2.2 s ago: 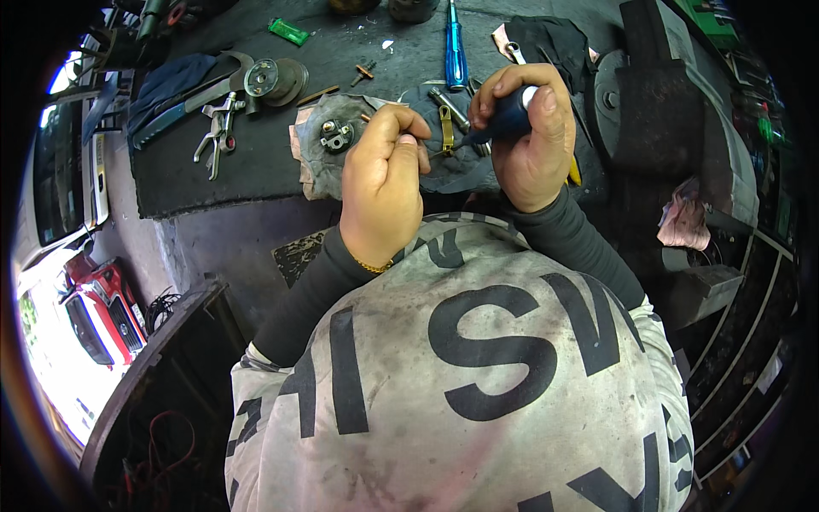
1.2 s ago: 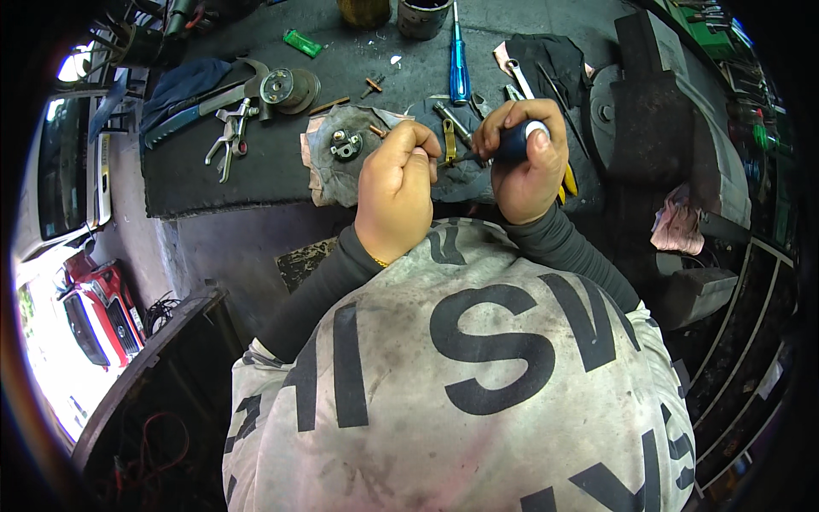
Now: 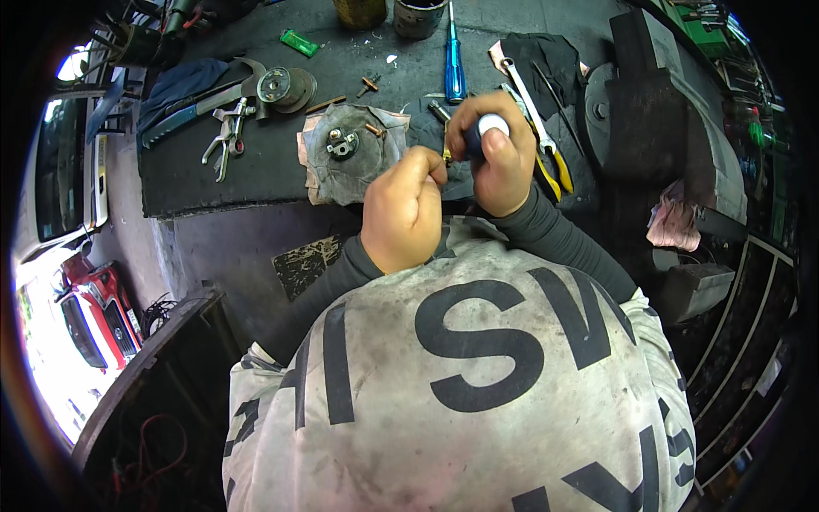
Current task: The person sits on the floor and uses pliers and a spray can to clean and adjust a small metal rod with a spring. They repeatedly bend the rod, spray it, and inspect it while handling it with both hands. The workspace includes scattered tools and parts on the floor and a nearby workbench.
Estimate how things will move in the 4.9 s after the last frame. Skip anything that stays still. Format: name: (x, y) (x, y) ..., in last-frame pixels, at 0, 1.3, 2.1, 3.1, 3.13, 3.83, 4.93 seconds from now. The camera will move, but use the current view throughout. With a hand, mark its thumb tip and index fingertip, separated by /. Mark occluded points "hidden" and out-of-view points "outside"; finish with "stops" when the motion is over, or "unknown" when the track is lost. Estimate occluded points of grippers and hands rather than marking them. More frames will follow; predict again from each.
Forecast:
large blue screwdriver with metal end cap: (480, 140) (484, 235) (447, 217) (490, 217) (493, 218) (485, 224) (491, 228)
yellow and black pliers: (545, 156) (545, 156) (528, 134) (563, 259) (573, 266) (587, 306) (585, 262)
metal rod with brass forked lever: (444, 161) (446, 179) (458, 170) (460, 177) (459, 177) (449, 175) (450, 178)
left hand: (426, 182)/(437, 177) (436, 231)/(444, 212) (459, 236)/(458, 196) (466, 228)/(490, 188) (468, 230)/(493, 188) (467, 241)/(484, 200) (470, 235)/(491, 201)
right hand: (496, 125)/(466, 119) (475, 271)/(451, 219) (537, 182)/(550, 134) (583, 278)/(599, 223) (584, 282)/(606, 231) (578, 284)/(591, 260) (555, 275)/(599, 231)

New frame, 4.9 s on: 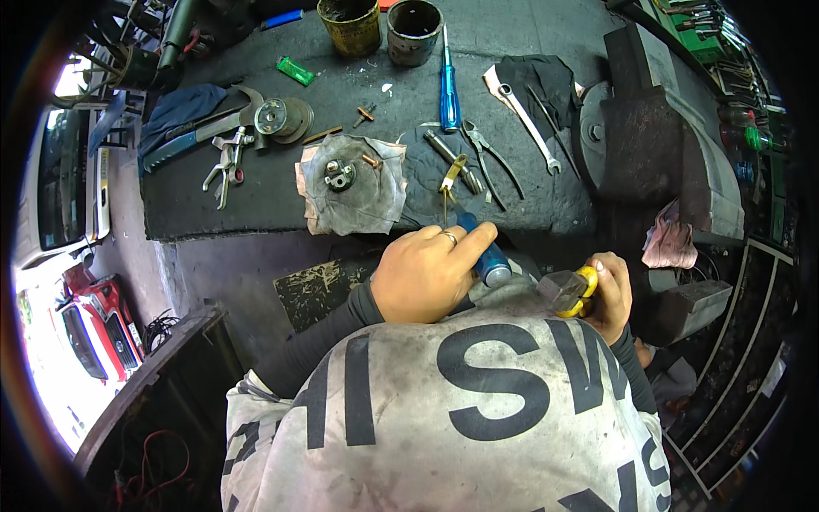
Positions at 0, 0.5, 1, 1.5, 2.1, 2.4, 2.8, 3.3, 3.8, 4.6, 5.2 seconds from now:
large blue screwdriver with metal end cap: (486, 259) (494, 252) (488, 251) (488, 252) (485, 249) (488, 264) (484, 265) (422, 218) (425, 213) (404, 218) (417, 223)
yellow and black pliers: (578, 291) (549, 286) (545, 280) (574, 305) (543, 287) (583, 220) (560, 221) (554, 211) (562, 208) (480, 177) (520, 182)
metal rod with brass forked lever: (445, 210) (447, 210) (446, 208) (445, 206) (444, 205) (445, 208) (445, 208) (460, 182) (459, 204) (435, 208) (447, 208)
left hand: (466, 264)/(485, 232) (460, 265)/(493, 231) (465, 262)/(489, 225) (461, 261)/(489, 222) (459, 260)/(483, 223) (461, 267)/(490, 240) (463, 272)/(488, 239) (446, 236)/(423, 194) (448, 227)/(417, 192) (427, 224)/(389, 203) (444, 223)/(412, 200)
right hand: (549, 301)/(591, 260) (574, 294)/(573, 272) (565, 289)/(566, 262) (569, 301)/(579, 275) (554, 291)/(568, 267) (548, 269)/(588, 217) (534, 267)/(569, 215) (531, 258)/(566, 205) (535, 257)/(571, 203) (481, 230)/(449, 180) (512, 243)/(483, 178)

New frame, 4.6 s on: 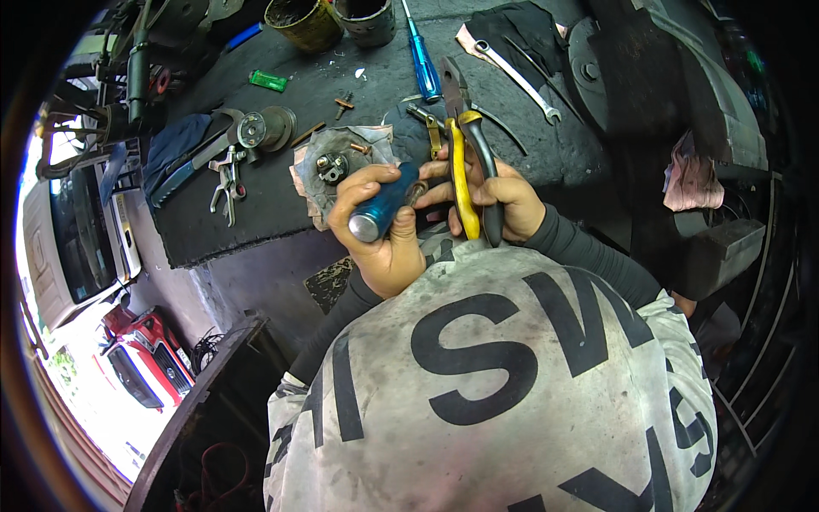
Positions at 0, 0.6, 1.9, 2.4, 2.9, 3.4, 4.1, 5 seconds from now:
large blue screwdriver with metal end cap: (386, 200) (402, 202) (387, 164) (417, 188) (437, 187) (445, 189) (496, 226) (481, 218)
yellow and black pliers: (466, 141) (508, 138) (476, 162) (503, 158) (503, 154) (508, 148) (594, 200) (607, 263)
metal rod with brass forked lever: (422, 183) (430, 181) (435, 173) (457, 179) (472, 178) (477, 177) (444, 175) (420, 185)
left hand: (413, 201)/(367, 188) (431, 196)/(391, 180) (402, 169)/(368, 140) (443, 195)/(401, 150) (460, 201)/(431, 146) (464, 206)/(449, 162) (496, 233)/(523, 220) (499, 239)/(522, 221)
right hand: (478, 197)/(438, 151) (512, 205)/(471, 141) (482, 213)/(465, 176) (497, 209)/(484, 164) (498, 203)/(485, 157) (500, 198)/(488, 152) (593, 267)/(579, 182) (617, 268)/(599, 207)

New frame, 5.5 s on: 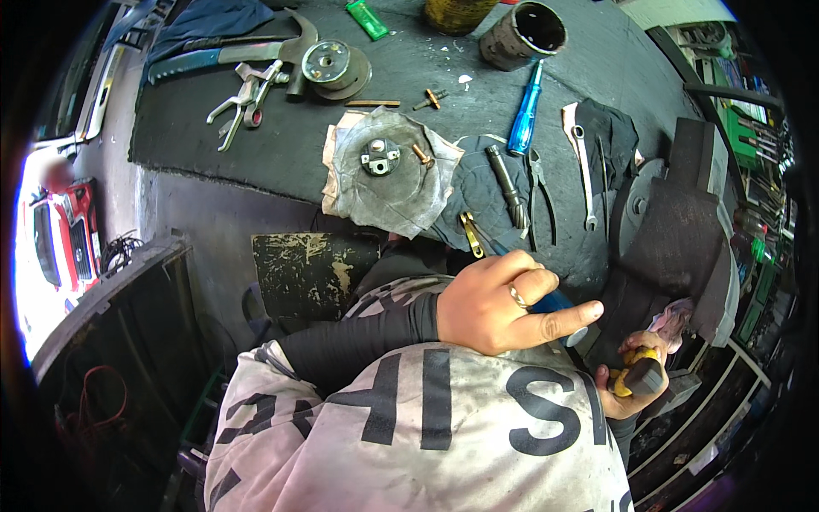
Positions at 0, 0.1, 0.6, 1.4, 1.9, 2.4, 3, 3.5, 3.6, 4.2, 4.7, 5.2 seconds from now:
large blue screwdriver with metal end cap: (548, 302) (553, 301) (562, 296) (565, 312) (570, 309) (567, 309) (541, 301) (479, 152) (495, 159) (491, 156) (563, 112) (577, 189)
yellow and black pliers: (640, 374) (645, 373) (649, 366) (646, 374) (613, 340) (603, 332) (633, 218) (604, 175) stops
metal rod with brass forked lever: (484, 238) (482, 238) (479, 235) (477, 235) (476, 235) (475, 234) (474, 233) (514, 220) (501, 206) (534, 213) (594, 264) (616, 352)
left hand: (541, 322)/(594, 315) (547, 321)/(599, 311) (551, 312)/(604, 297) (547, 307)/(584, 277) (543, 302)/(585, 274) (542, 302)/(582, 275) (519, 296)/(561, 276) (478, 128)/(462, 88) (487, 134)/(474, 83) (458, 100)/(468, 74) (576, 110)/(577, 77) (566, 185)/(598, 180)
right hand: (607, 364)/(658, 348) (614, 363)/(662, 346) (596, 349)/(639, 326) (594, 353)/(636, 337) (588, 353)/(645, 335) (585, 351)/(637, 326) (600, 253)/(635, 222) (546, 223)/(544, 210) (514, 241)/(500, 229) (533, 265)/(545, 248) (587, 304)/(599, 307) (619, 390)/(629, 388)

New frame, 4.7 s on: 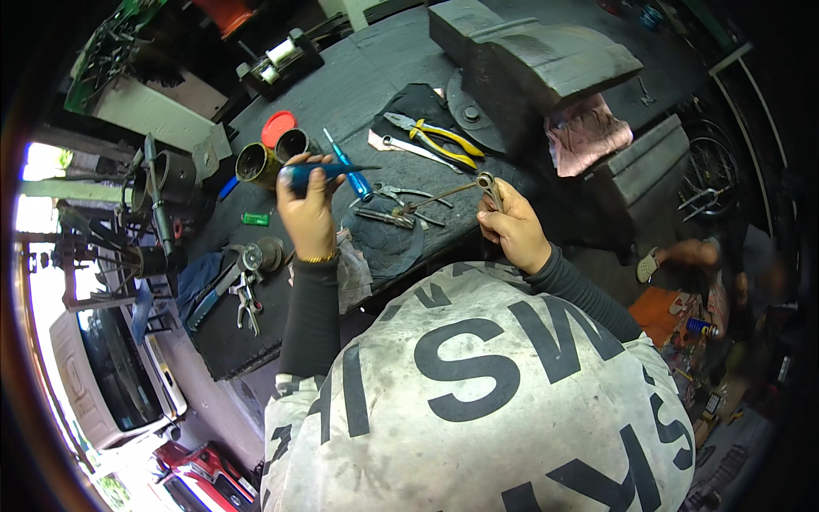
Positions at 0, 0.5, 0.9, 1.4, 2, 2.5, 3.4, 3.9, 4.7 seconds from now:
large blue screwdriver with metal end cap: (322, 172) (416, 168) (403, 174) stops
metal rod with brass forked lever: (443, 195) (473, 223) (482, 229) (620, 359) (664, 408) (657, 391) (654, 391) (659, 384) (665, 371)
left hand: (318, 167)/(307, 153) (408, 176)/(417, 148) (446, 271)/(438, 265) (547, 386)/(547, 389) (607, 445)/(628, 432) (595, 417)/(610, 409) (604, 408)/(608, 401) (612, 402)/(613, 395) (617, 392)/(620, 388)
right hand: (480, 215)/(489, 206) (545, 235)/(562, 221) (539, 232)/(547, 225) (692, 334)/(642, 357) (717, 379)/(666, 393) (711, 371)/(669, 383) (708, 379)/(676, 382) (711, 373)/(680, 375) (714, 356)/(683, 365)

